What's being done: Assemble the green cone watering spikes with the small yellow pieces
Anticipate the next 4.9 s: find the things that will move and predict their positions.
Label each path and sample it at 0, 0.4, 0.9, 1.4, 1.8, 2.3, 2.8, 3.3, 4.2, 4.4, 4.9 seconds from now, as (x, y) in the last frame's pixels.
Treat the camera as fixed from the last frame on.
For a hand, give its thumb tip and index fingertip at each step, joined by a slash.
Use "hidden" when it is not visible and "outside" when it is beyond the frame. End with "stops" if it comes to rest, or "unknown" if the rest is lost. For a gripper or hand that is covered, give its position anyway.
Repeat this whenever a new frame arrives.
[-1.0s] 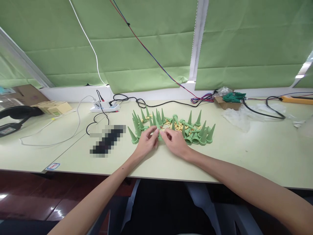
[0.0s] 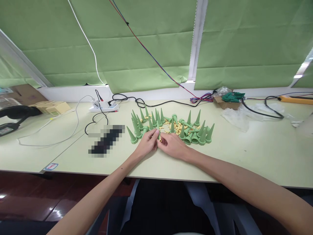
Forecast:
green cone watering spike: (159, 136) (159, 136) (158, 136) (152, 131) (152, 129) (153, 130) (153, 130) (153, 130) hidden hidden hidden
left hand: (161, 131)/(157, 141) (162, 131)/(157, 141) (159, 129)/(155, 139) (156, 130)/(153, 132) (156, 131)/(151, 125) (163, 138)/(158, 146) (164, 139)/(159, 146) (163, 139)/(159, 146) (159, 134)/(156, 143) (158, 133)/(156, 141) (161, 136)/(162, 134)
right hand: (159, 141)/(164, 144) (159, 141)/(163, 145) (158, 142)/(162, 143) (165, 138)/(160, 126) (163, 139)/(161, 126) (164, 140)/(164, 129) (166, 138)/(167, 126) (166, 137)/(164, 128) (170, 135)/(163, 131) (167, 132)/(162, 128) (164, 128)/(162, 127)

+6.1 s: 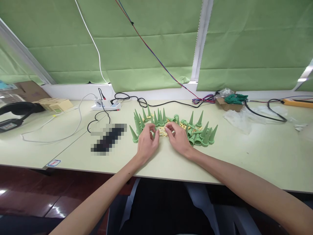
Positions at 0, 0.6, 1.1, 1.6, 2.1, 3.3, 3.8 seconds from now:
left hand: (158, 131)/(156, 128) (159, 132)/(157, 130) (157, 128)/(156, 131) (155, 126)/(156, 127) (154, 125)/(156, 127) (163, 135)/(163, 133) (164, 136)/(164, 135)
right hand: (167, 128)/(165, 130) (167, 129)/(165, 131) (168, 129)/(166, 133) (165, 131)/(163, 134) (164, 131)/(163, 133) (165, 129)/(165, 135) (165, 129)/(169, 136)

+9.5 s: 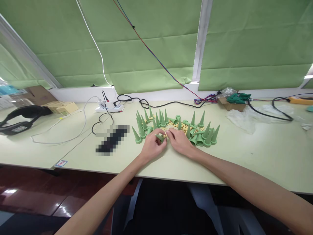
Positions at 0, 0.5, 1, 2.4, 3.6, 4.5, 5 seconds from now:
green cone watering spike: (160, 137) (159, 136) (159, 136) (160, 137) (161, 137) (159, 133) (156, 130)
left hand: (166, 139)/(165, 137) (164, 137)/(164, 136) (165, 138)/(164, 136) (164, 138)/(166, 136) (164, 138)/(166, 136) (162, 136)/(163, 132) (160, 133)/(159, 132)
right hand: (167, 131)/(170, 139) (166, 133)/(167, 135) (167, 132)/(168, 136) (167, 132)/(167, 135) (167, 131)/(170, 138) (165, 137)/(167, 144) (164, 139)/(166, 146)

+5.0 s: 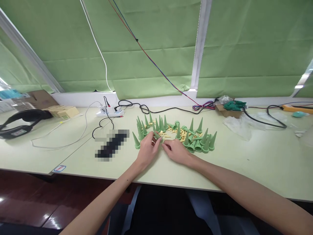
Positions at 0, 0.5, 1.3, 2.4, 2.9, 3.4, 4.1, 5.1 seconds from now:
green cone watering spike: (154, 129) (154, 129) (154, 129) (154, 129) (154, 129) (157, 135) (158, 134) (158, 139)
left hand: (160, 139)/(159, 137) (155, 139)/(153, 140) (162, 131)/(160, 133) unknown
right hand: (164, 144)/(165, 151) (163, 145)/(166, 152) (164, 146)/(166, 153) (163, 146)/(168, 152) (163, 146)/(168, 152) (166, 142)/(164, 143) (170, 140)/(165, 136) (166, 141)/(166, 142)

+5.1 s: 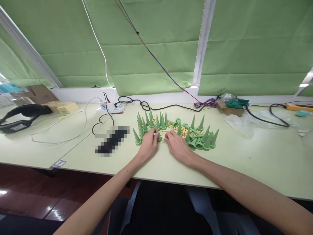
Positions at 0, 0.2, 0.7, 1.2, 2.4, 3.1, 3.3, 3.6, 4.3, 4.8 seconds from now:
small yellow piece: (164, 138) (164, 139) (165, 138) (165, 138) (165, 136) (167, 133) stops
left hand: (158, 133)/(158, 137) (159, 133)/(159, 136) (159, 133)/(161, 134) (159, 134)/(161, 134) (161, 136)/(160, 138) (158, 132)/(158, 139) (161, 134)/(159, 142) stops
right hand: (166, 138)/(166, 139) (166, 138)/(166, 139) (167, 138)/(166, 139) (167, 137)/(165, 140) (165, 135)/(168, 144) (169, 131)/(169, 139) (168, 132)/(168, 140) (168, 131)/(171, 141) (169, 131)/(169, 138) (167, 133)/(169, 140)

